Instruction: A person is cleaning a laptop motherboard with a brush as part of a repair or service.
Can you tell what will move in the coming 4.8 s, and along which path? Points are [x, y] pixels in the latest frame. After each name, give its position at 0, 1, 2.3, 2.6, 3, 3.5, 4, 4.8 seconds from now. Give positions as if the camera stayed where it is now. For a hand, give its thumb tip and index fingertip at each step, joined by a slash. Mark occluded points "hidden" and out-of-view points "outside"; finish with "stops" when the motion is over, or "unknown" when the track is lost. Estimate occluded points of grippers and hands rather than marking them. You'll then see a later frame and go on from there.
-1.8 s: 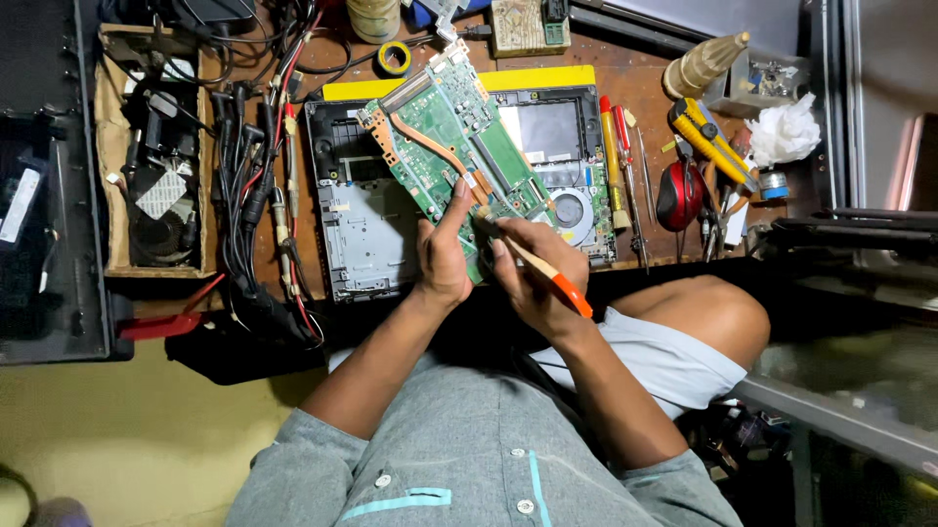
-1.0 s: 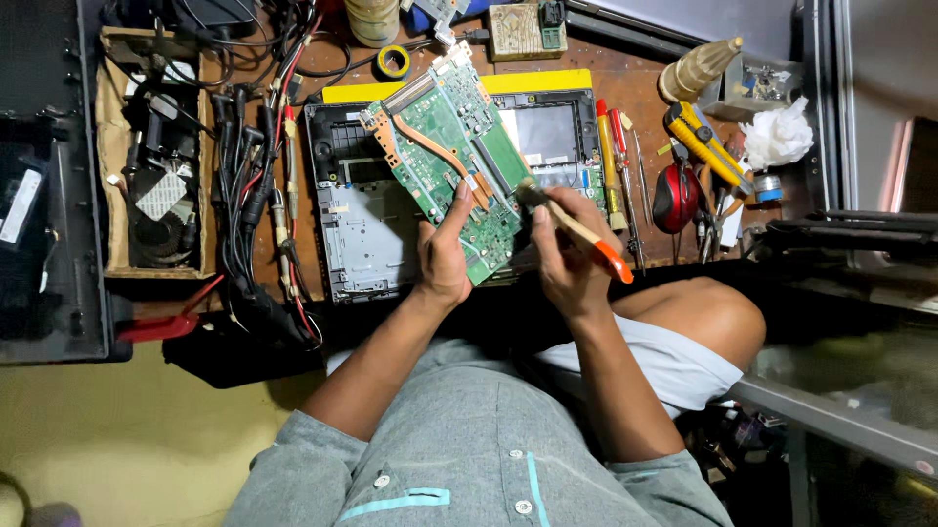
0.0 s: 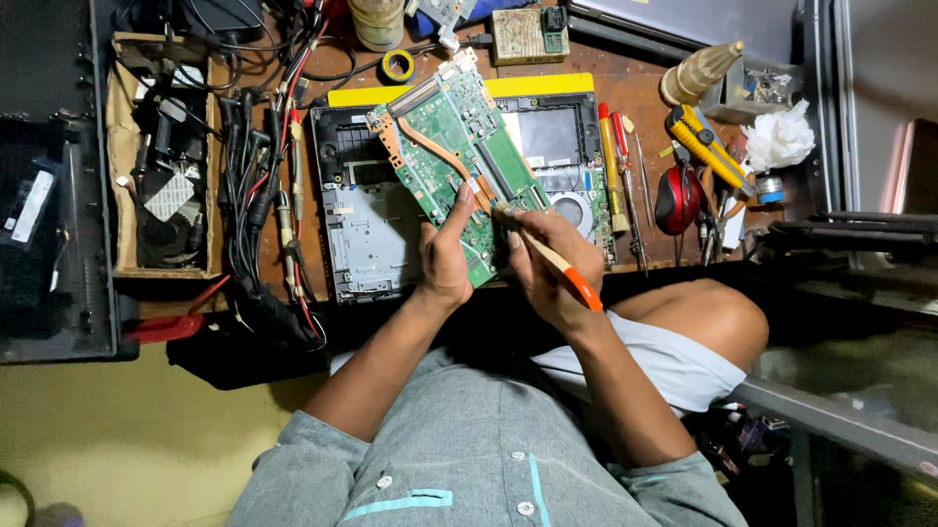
wooden brush with orange tip: [550, 258] [613, 267] [585, 268] [579, 280] [574, 292] [577, 294] [569, 303] [568, 284]
right hand: [524, 227]/[526, 211] [573, 249]/[582, 232] [547, 249]/[550, 236] [539, 261]/[542, 248] [539, 269]/[540, 254] [540, 270]/[542, 257] [534, 276]/[537, 263] [532, 261]/[536, 248]

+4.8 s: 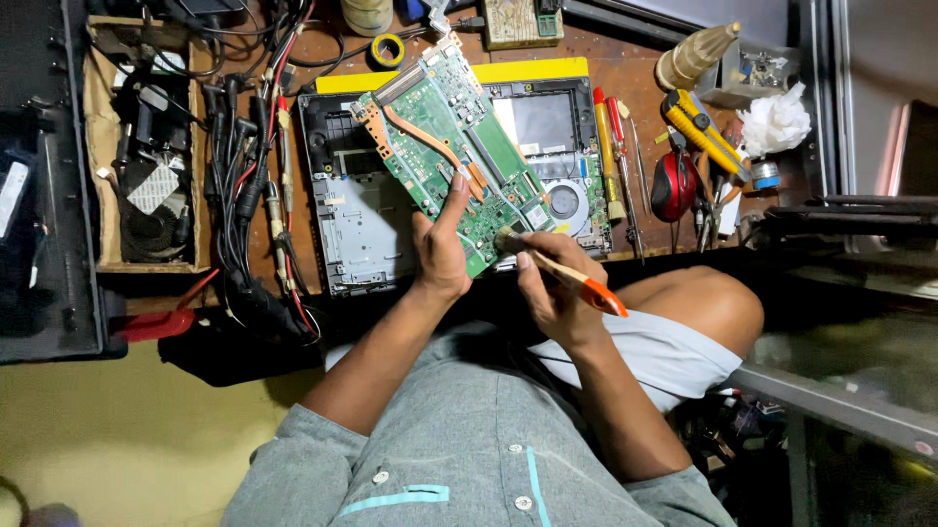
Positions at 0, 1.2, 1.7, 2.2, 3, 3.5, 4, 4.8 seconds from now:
wooden brush with orange tip: [564, 272] [570, 256] [557, 273] [573, 278] [582, 262] [575, 260] [560, 272] [542, 288]
left hand: [474, 170]/[438, 199] [476, 169]/[444, 195] [475, 172]/[436, 198] [472, 179]/[444, 202] [475, 176]/[444, 196] [475, 178]/[451, 196] [476, 176]/[444, 198] [485, 172]/[460, 188]
right hand: [528, 249]/[531, 236] [524, 244]/[526, 229] [520, 254]/[520, 237] [535, 256]/[534, 239] [546, 239]/[546, 227] [534, 240]/[534, 227] [524, 249]/[526, 234] [509, 263]/[510, 248]

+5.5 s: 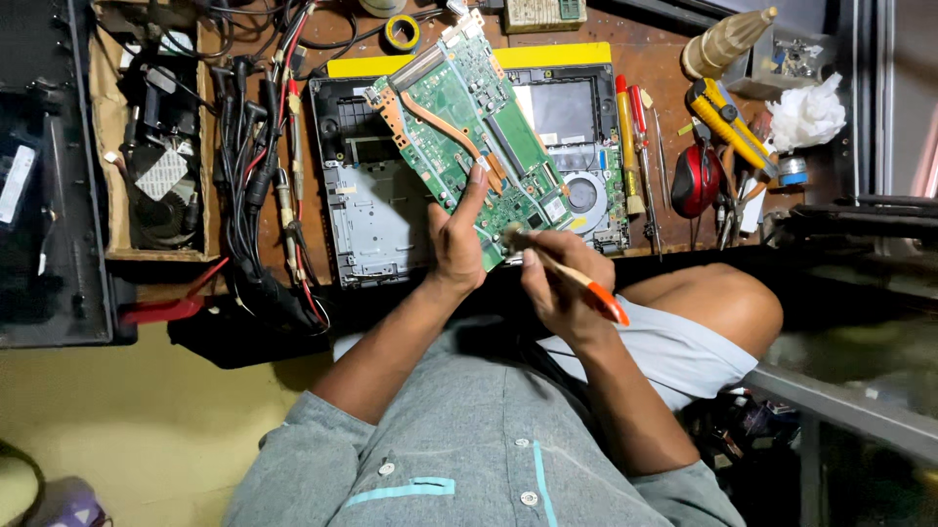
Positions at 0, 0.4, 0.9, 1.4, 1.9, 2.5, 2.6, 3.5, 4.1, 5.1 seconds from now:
wooden brush with orange tip: [569, 274] [582, 265] [552, 272] [550, 275] [569, 262] [572, 249] [547, 270] [549, 273] [555, 271] [586, 264]
left hand: [504, 160]/[462, 184] [505, 160]/[464, 184] [500, 166]/[473, 186] [506, 172]/[488, 183] [501, 173]/[486, 178] [472, 178]/[472, 166] [462, 176]/[461, 163] [446, 179]/[442, 161] [445, 177]/[442, 160] [457, 181]/[443, 163]
right hand: [527, 254]/[530, 241] [536, 247]/[540, 233] [512, 249]/[517, 232] [519, 248]/[521, 232] [525, 243]/[525, 227] [532, 228]/[534, 214] [517, 238]/[521, 221] [521, 235]/[525, 219] [520, 245]/[523, 229] [547, 244]/[551, 232]

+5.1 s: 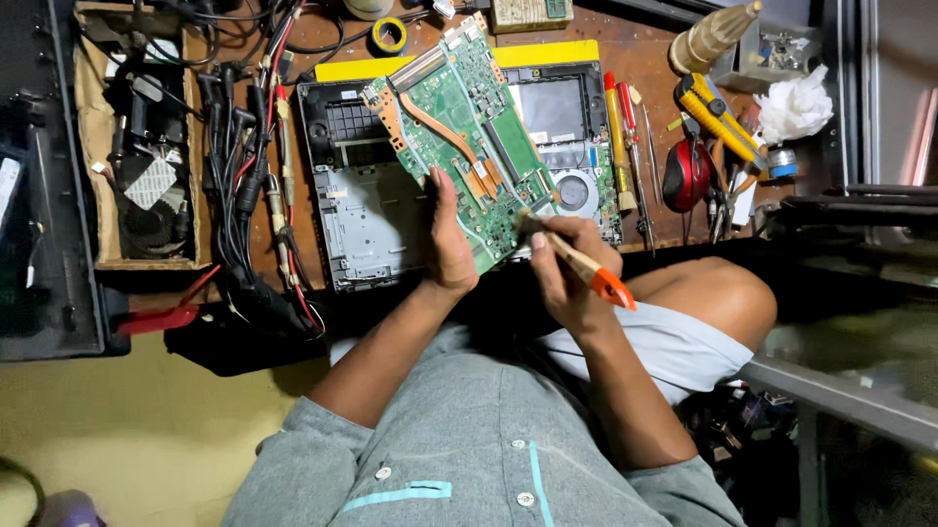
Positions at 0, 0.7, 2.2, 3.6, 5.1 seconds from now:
green laptop motherboard: [460, 133] [461, 133] [462, 146] [461, 140] [489, 136]
wooden brush with orange tip: [577, 259] [554, 287] [611, 267] [591, 270] [606, 277]
left hand: [447, 179]/[433, 162] [443, 179]/[428, 160] [430, 172]/[419, 161] [478, 169]/[452, 188] [476, 128]/[495, 128]
right hand: [537, 240]/[541, 228] [520, 258]/[523, 245] [569, 246]/[578, 232] [547, 246]/[552, 234] [567, 255]/[582, 232]

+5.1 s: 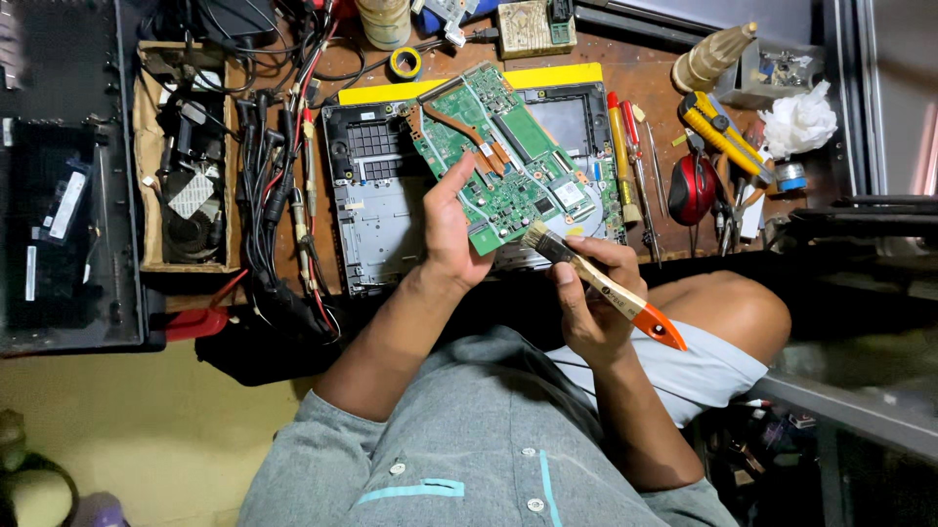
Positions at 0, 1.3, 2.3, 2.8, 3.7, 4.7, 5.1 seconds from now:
green laptop motherboard: [494, 154] [481, 155] [494, 141] [450, 153] [419, 185] stops
wooden brush with orange tip: [605, 285] [606, 285] [601, 285] [590, 258] [589, 242] stops
left hand: [481, 146]/[500, 146] [470, 138]/[466, 155] [479, 122]/[506, 131] [462, 163]/[485, 149] [486, 204]/[501, 204] [484, 206]/[497, 197] [476, 196]/[496, 205]
right hand: [567, 264]/[581, 242] [570, 261]/[586, 241] [564, 263]/[579, 241] [540, 243]/[566, 204] [536, 229]/[563, 196] [533, 229]/[558, 194] [529, 228]/[554, 193]

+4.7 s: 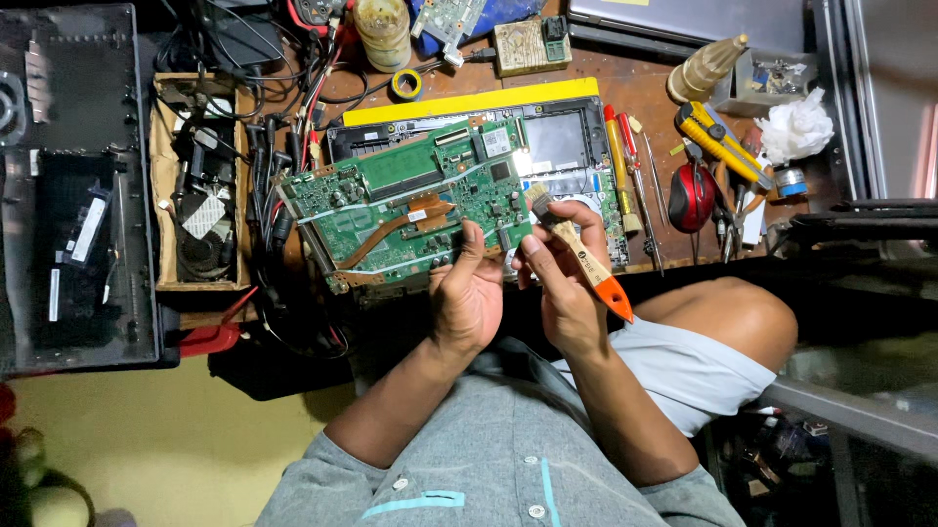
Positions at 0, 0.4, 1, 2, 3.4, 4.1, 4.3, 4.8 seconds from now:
green laptop motherboard: [413, 202] [411, 199] [356, 211] [305, 92] [434, 95] [516, 157] [519, 156] [523, 145]
wooden brush with orange tip: [580, 252] [578, 254] [551, 201] outside [652, 162] [647, 247] [646, 253] [613, 301]
left hand: [481, 221]/[493, 212] [472, 212]/[491, 220] [425, 228]/[440, 228] [377, 91]/[392, 99] [468, 154]/[447, 136] [543, 185]/[529, 143] [541, 183]/[531, 140] [547, 201]/[538, 185]
right hand: [529, 242]/[553, 207] [525, 242]/[549, 207] [537, 179]/[522, 151] outside [643, 147]/[638, 127] [615, 231]/[619, 204] [597, 239]/[613, 212] [552, 272]/[564, 247]

